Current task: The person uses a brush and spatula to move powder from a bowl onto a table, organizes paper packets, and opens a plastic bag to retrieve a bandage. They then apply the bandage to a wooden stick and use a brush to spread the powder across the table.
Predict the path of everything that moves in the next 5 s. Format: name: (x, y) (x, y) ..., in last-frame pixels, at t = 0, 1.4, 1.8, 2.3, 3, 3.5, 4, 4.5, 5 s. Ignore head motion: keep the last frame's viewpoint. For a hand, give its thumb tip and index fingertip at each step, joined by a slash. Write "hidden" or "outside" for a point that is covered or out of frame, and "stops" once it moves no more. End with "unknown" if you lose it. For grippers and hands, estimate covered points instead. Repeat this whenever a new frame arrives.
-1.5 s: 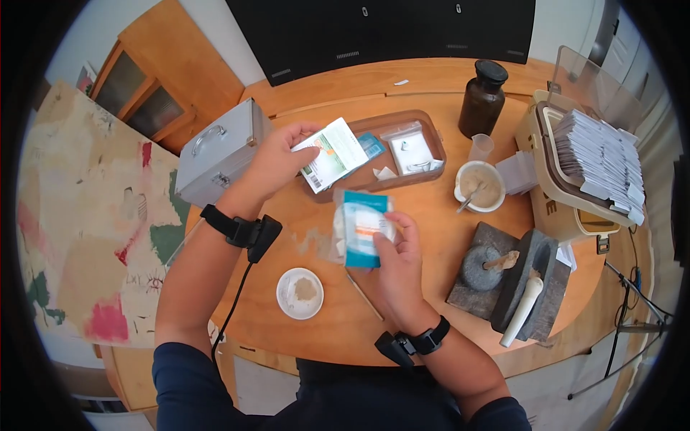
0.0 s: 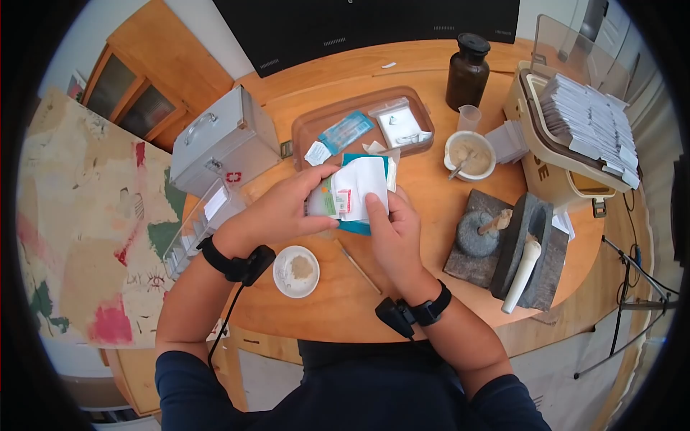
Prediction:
teal and white plastic pouch: (367, 196) (348, 205) (336, 209) (339, 205) (350, 204) (390, 214) stops
white and green bandage box: (345, 194) (339, 128) stops
crumpled white paper scrap: (374, 148) (373, 147) (371, 131) (368, 147) stops
tan adhesive bandage: (502, 220) (502, 220) (502, 220) (502, 220) (502, 220) (502, 220) (502, 220) (495, 232) (505, 222)
left hand: (334, 226)/(341, 171) (361, 147)/(355, 137) (360, 136)/(358, 136) (351, 134)/(353, 131) (338, 203)/(344, 190) (382, 227)/(377, 196) (445, 261)/(447, 238) (488, 240)/(484, 227) (486, 237)/(483, 231)
right hand: (370, 196)/(360, 194) (354, 227)/(344, 215) (348, 230)/(337, 218) (350, 226)/(339, 217) (362, 247)/(367, 224) (457, 340)/(463, 329) (529, 260)/(538, 251) (503, 231)/(504, 224) (507, 207)/(505, 216)

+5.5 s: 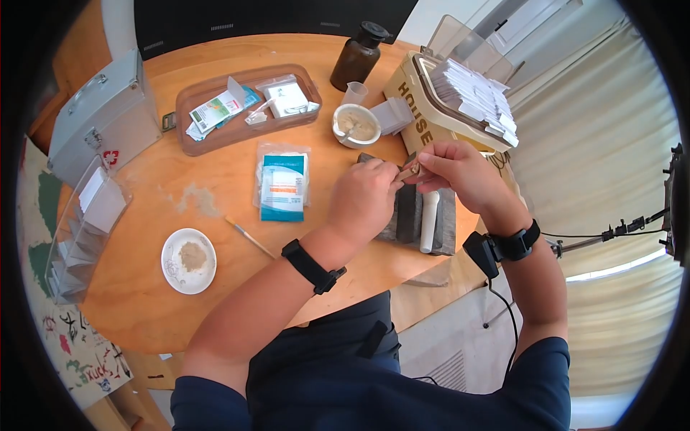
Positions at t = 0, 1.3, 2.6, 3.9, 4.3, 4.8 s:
tan adhesive bandage: (411, 169) (419, 177) (409, 165) (310, 159) hidden hidden
left hand: (396, 183)/(392, 179) (400, 189)/(396, 185) (394, 189)/(395, 183) (292, 160)/(297, 152) (230, 114)/(232, 113) (214, 121)/(211, 103)
right hand: (421, 153)/(414, 165) (421, 161)/(418, 167) (407, 149)/(410, 156) (363, 177)/(363, 167) (434, 162)/(431, 159) (447, 168)/(446, 158)

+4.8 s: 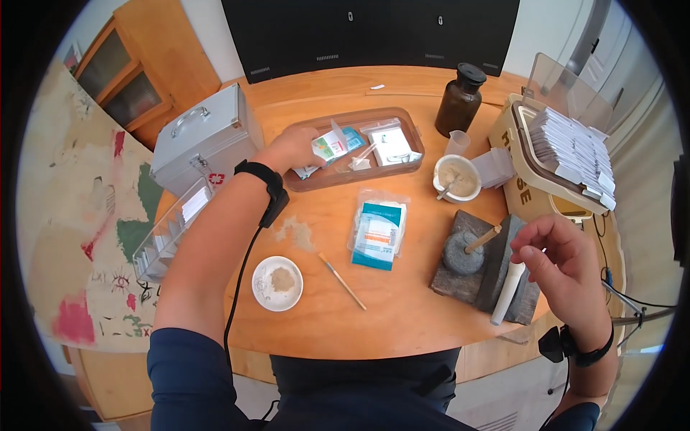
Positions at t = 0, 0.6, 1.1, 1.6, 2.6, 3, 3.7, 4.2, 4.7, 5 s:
white and green bandage box: (327, 144) (332, 135) (331, 141) (335, 130) (328, 141) (322, 148) stops
red-edged wrapped bandage strip: hidden hidden hidden hidden hidden (302, 225) (300, 200) (312, 212) (328, 218) (298, 183)
red-edged wrapped bandage strip: hidden hidden (332, 148) (333, 135) (396, 158) (310, 232) (304, 204) (337, 214) (350, 219) (389, 204)
left hand: (317, 162)/(315, 143) (323, 160)/(319, 120) (308, 180)/(300, 126) (309, 177)/(292, 118) (320, 146)/(314, 107) (285, 238)/(325, 178) (291, 219)/(301, 184) (317, 192)/(322, 185) (333, 181)/(335, 189) (290, 155)/(291, 160)
right hand: (523, 253)/(524, 241) (426, 230)/(411, 216) (345, 150)/(346, 143) (350, 124)/(360, 125) (453, 190)/(458, 188) (367, 288)/(358, 296) (299, 233)/(313, 207) (334, 193)/(332, 191) (347, 190)/(345, 194) (385, 180)/(383, 183)

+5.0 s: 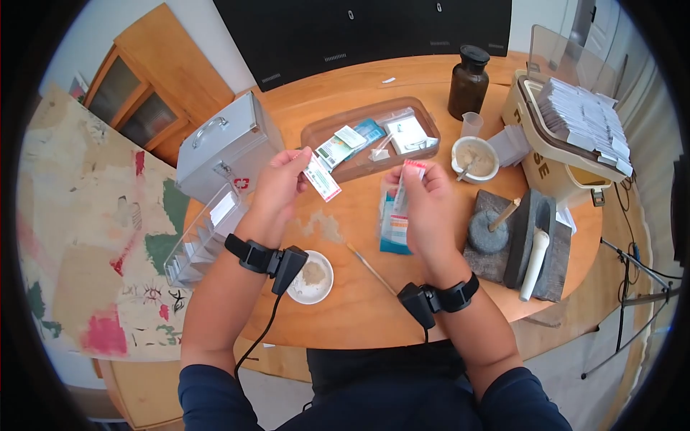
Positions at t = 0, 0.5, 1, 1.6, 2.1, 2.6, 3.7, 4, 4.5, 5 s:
white and green bandage box: (339, 147) (339, 147) (349, 140) (347, 136) (348, 135) (346, 136) (351, 125) (344, 117) (345, 167) (342, 178)
red-edged wrapped bandage strip: (320, 178) (369, 175) (366, 181) (363, 182) (365, 180) (364, 182) (360, 186) (357, 187) (373, 177) (369, 178)
red-edged wrapped bandage strip: (409, 187) (401, 201) (401, 202) (397, 202) (398, 200) (399, 201) (394, 204) (392, 205) (404, 199) (405, 195)
left hand: (310, 151)/(311, 156) (339, 145)/(339, 147) (346, 161)/(343, 134) (343, 156)/(342, 137) (342, 153)/(339, 138) (340, 155)/(346, 134) (333, 139)/(354, 121) (332, 133)/(349, 110) (328, 183)/(342, 155) (328, 197)/(338, 164)
right hand: (403, 165)/(401, 168) (383, 181)/(388, 187) (380, 186)/(387, 193) (377, 188)/(384, 195) (378, 187)/(385, 193) (377, 187)/(384, 193) (372, 192)/(380, 199) (370, 193)/(378, 201) (385, 183)/(388, 188) (385, 183)/(388, 187)

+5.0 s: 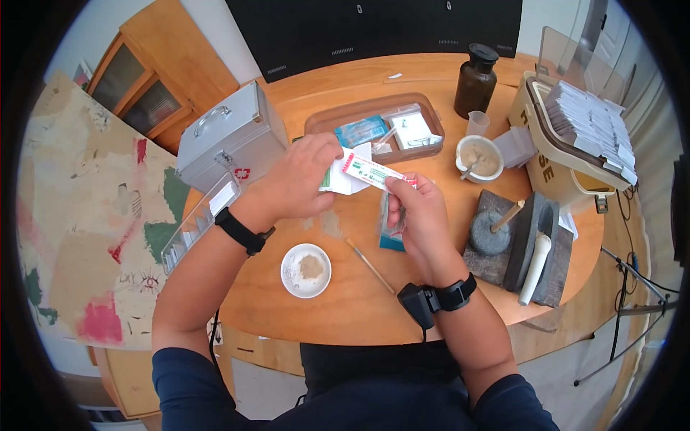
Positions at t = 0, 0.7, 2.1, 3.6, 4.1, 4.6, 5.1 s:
white and green bandage box: (344, 171) (358, 183) (325, 184) (354, 130) stops
red-edged wrapped bandage strip: (408, 192) (399, 198) (384, 202) stops
small white and blue wipe sachet: (333, 149) (333, 149) (333, 149) (325, 149) (328, 131) (326, 138) (322, 140)
left hand: (329, 190)/(341, 157) (348, 198)/(372, 150) (327, 207)/(327, 171) (322, 154)/(320, 144) (321, 139)/(324, 134) (312, 138)/(323, 128) (307, 134)/(319, 127)
right hand: (388, 179)/(390, 182) (379, 182)/(384, 187) (362, 200)/(370, 193) stops

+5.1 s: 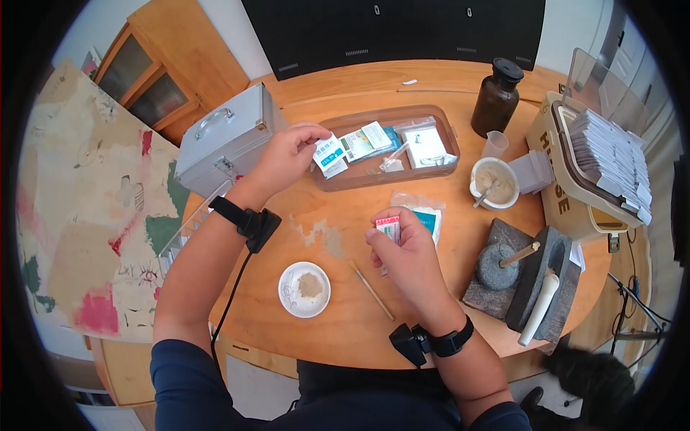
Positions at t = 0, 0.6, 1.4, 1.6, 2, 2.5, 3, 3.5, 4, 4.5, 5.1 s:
red-edged wrapped bandage strip: (388, 233) (385, 234) (373, 228) (352, 222) (315, 216) (308, 206) (319, 191) (337, 191) (324, 207) (321, 213) (325, 220)
left hand: (313, 147)/(327, 139) (316, 156)/(330, 148) (353, 210)/(359, 203) (338, 198)/(342, 196) (307, 202)/(309, 201) (310, 188)/(312, 194) (298, 165)/(308, 170) (314, 186)/(322, 189) (311, 196)/(312, 199) (304, 185)/(315, 192) (306, 197)/(313, 201)
right hand: (367, 230)/(374, 224) (366, 232)/(372, 225) (372, 220)/(374, 205) (352, 214)/(356, 200) (319, 210)/(324, 205) (317, 201)/(316, 197) (323, 182)/(328, 181) (339, 170)/(339, 165) (327, 188)/(327, 182) (327, 193)/(324, 188) (328, 202)/(323, 199)

